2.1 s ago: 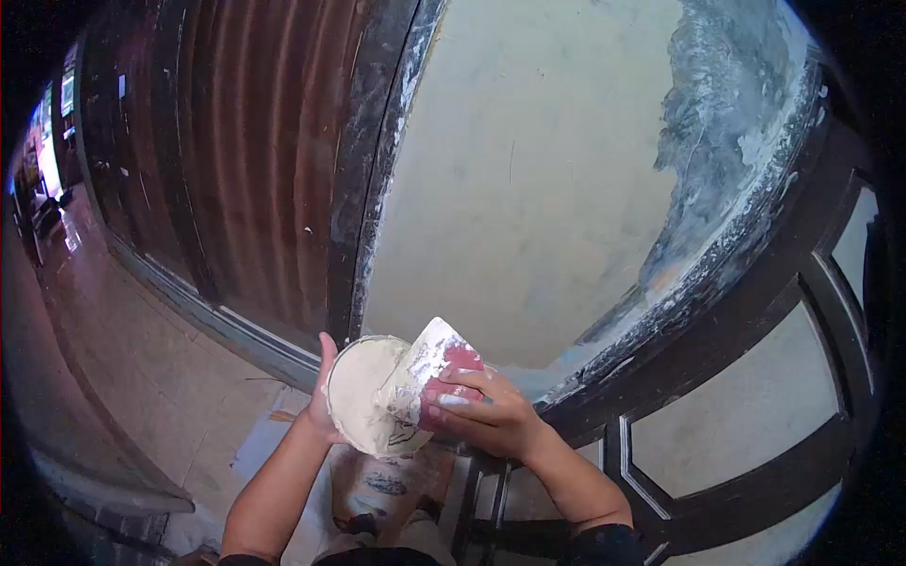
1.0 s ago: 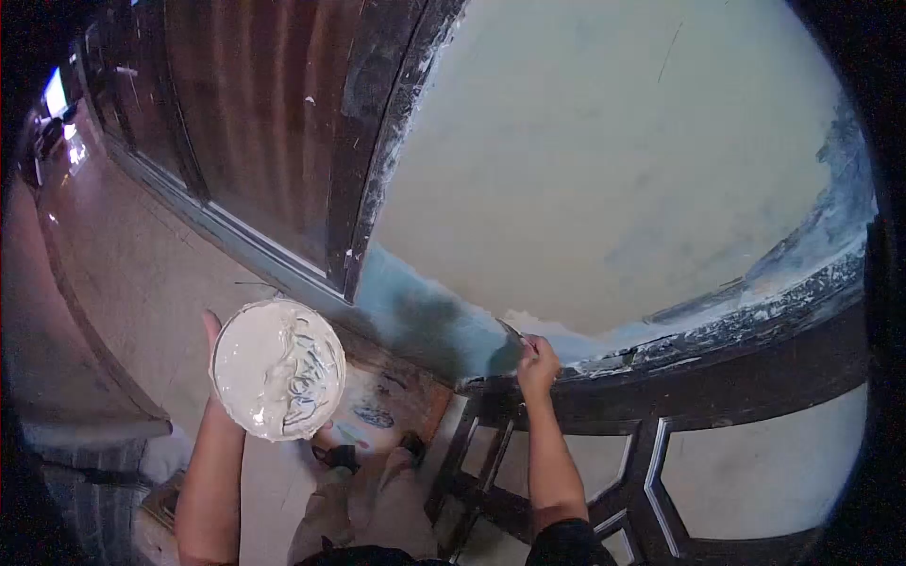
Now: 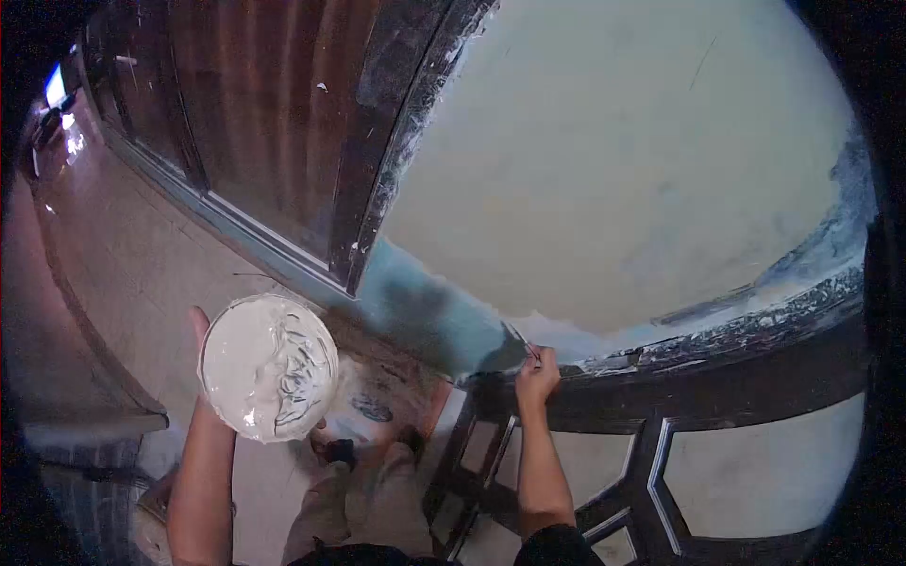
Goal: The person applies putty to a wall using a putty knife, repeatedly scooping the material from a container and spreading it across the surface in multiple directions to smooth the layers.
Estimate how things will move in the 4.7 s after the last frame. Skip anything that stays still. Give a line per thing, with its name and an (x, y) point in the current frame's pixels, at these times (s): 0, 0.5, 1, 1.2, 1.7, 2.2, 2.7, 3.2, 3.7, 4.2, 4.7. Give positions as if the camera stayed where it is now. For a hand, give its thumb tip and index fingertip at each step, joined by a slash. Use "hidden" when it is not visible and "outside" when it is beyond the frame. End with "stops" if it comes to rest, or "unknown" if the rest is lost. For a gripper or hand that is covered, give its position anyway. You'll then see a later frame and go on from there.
round container of putty: (269, 368) (270, 366) (271, 368) (244, 409) hidden hidden hidden hidden hidden hidden hidden
red putty scraper: (521, 341) (537, 323) (561, 328) (632, 340) hidden hidden hidden hidden hidden hidden hidden
left hand: (189, 305)/(264, 301) (194, 302)/(272, 302) (183, 302)/(288, 301) (141, 331)/(273, 337) unknown
right hand: (537, 347)/(538, 345) (544, 333)/(545, 332) (569, 337)/(572, 338) (648, 349)/(645, 350) unknown

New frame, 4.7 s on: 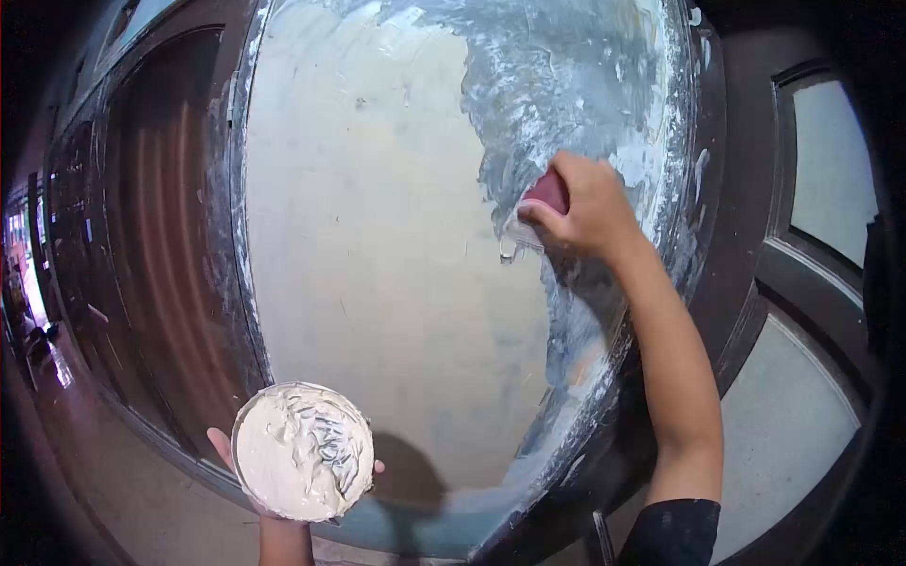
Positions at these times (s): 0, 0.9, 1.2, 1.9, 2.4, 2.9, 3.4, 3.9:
round container of putty: (302, 453) (307, 451) (305, 453) (309, 451) (313, 454) (314, 453) (317, 450) (324, 466)
red putty scraper: (538, 209) (527, 230) (532, 214) (537, 216) (532, 200) (394, 364) (368, 388) (359, 396)
right hand: (526, 208)/(554, 178) (513, 235)/(542, 199) (519, 223)/(548, 184) (521, 217)/(553, 189) (516, 196)/(555, 171) (431, 401)/(401, 398) (390, 456)/(369, 439) (375, 464)/(352, 441)

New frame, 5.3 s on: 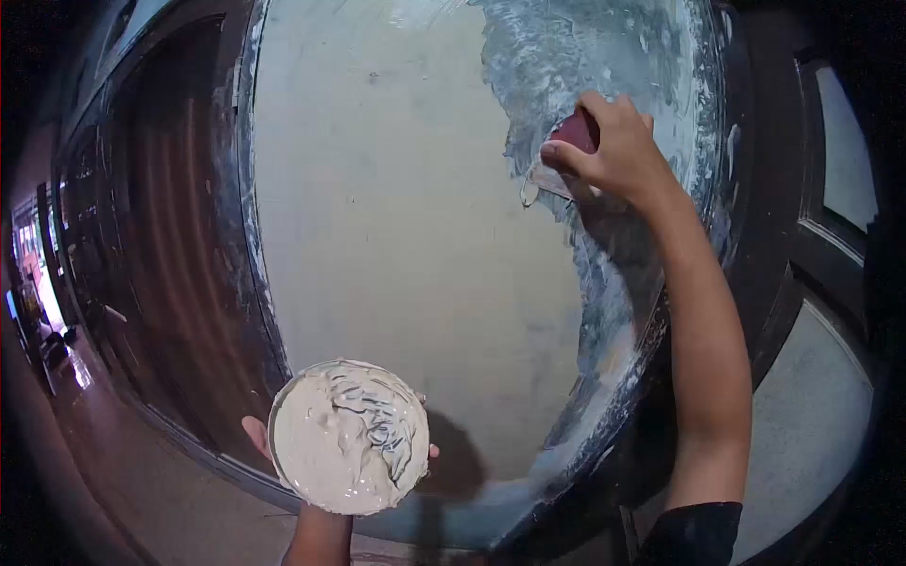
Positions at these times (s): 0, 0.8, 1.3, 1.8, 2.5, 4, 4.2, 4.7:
round container of putty: (348, 437) (350, 440) (353, 436) (352, 435) (347, 436) (350, 436) (355, 430) (399, 374)
red putty scraper: (563, 153) (558, 160) (557, 179) (564, 152) (586, 160) (582, 162) (573, 148) (481, 320)
left hand: (240, 416)/(355, 367) (245, 424)/(358, 374) (252, 423)/(360, 367) (254, 428)/(357, 369) (251, 426)/(352, 370) (253, 428)/(355, 369) (256, 419)/(355, 360) (292, 343)/(380, 301)
right hand: (546, 152)/(578, 118) (538, 157)/(571, 125) (539, 182)/(566, 145) (546, 150)/(583, 124) (568, 149)/(603, 129) (562, 160)/(597, 132) (575, 136)/(600, 113) (506, 358)/(481, 348)

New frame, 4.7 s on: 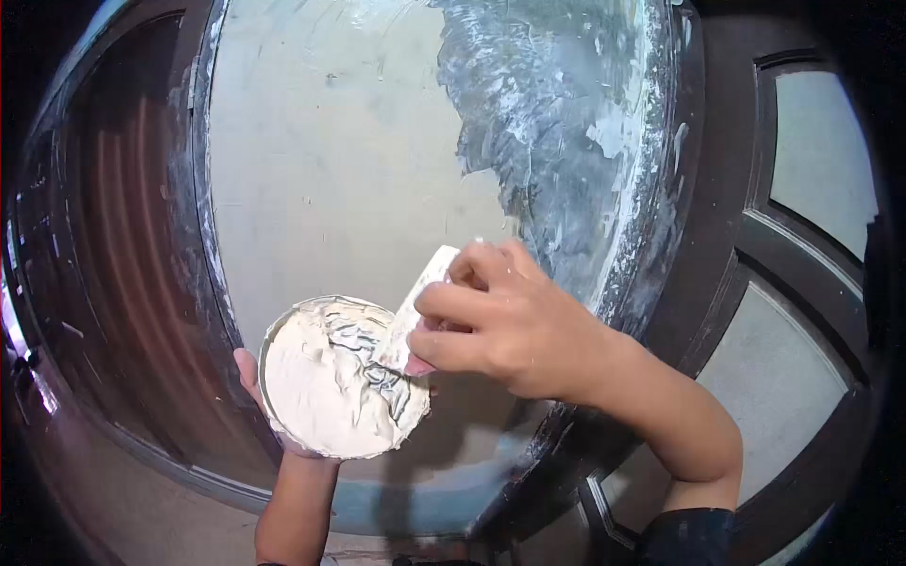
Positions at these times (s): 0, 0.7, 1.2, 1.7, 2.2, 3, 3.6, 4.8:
round container of putty: (343, 376) (358, 368) (379, 376) (354, 371) (344, 375) (352, 381) (354, 378) (368, 388)
red putty scraper: (422, 314) (421, 314) (420, 297) (541, 111) (534, 138) (534, 126) (541, 121) (445, 359)
left hand: (233, 350)/(319, 302) (248, 329)/(335, 289) (278, 332)/(386, 300) (246, 345)/(342, 303) (229, 367)/(327, 301) (241, 378)/(329, 311) (249, 377)/(336, 310) (291, 354)/(362, 334)
right hand: (450, 353)/(423, 343) (451, 358)/(423, 344) (453, 327)/(429, 313) (533, 92)/(556, 70) (515, 139)/(537, 100) (519, 123)/(544, 94) (526, 116)/(555, 95) (430, 333)/(425, 328)

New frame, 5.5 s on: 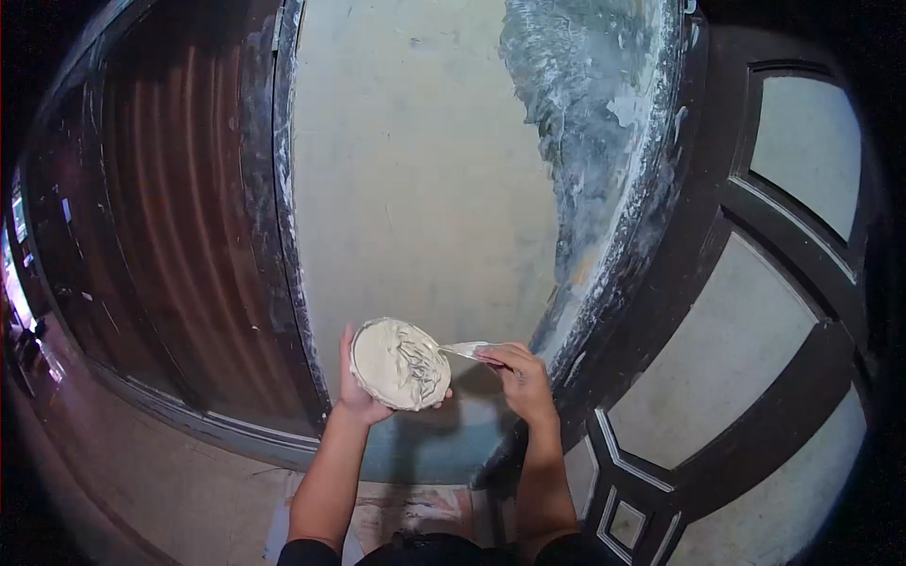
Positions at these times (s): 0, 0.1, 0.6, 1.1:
red putty scraper: (471, 352) (480, 357) (498, 365) (492, 351)
right hand: (498, 363)/(482, 352) (506, 374)/(487, 361) (508, 405)/(494, 387) (506, 401)/(486, 382)

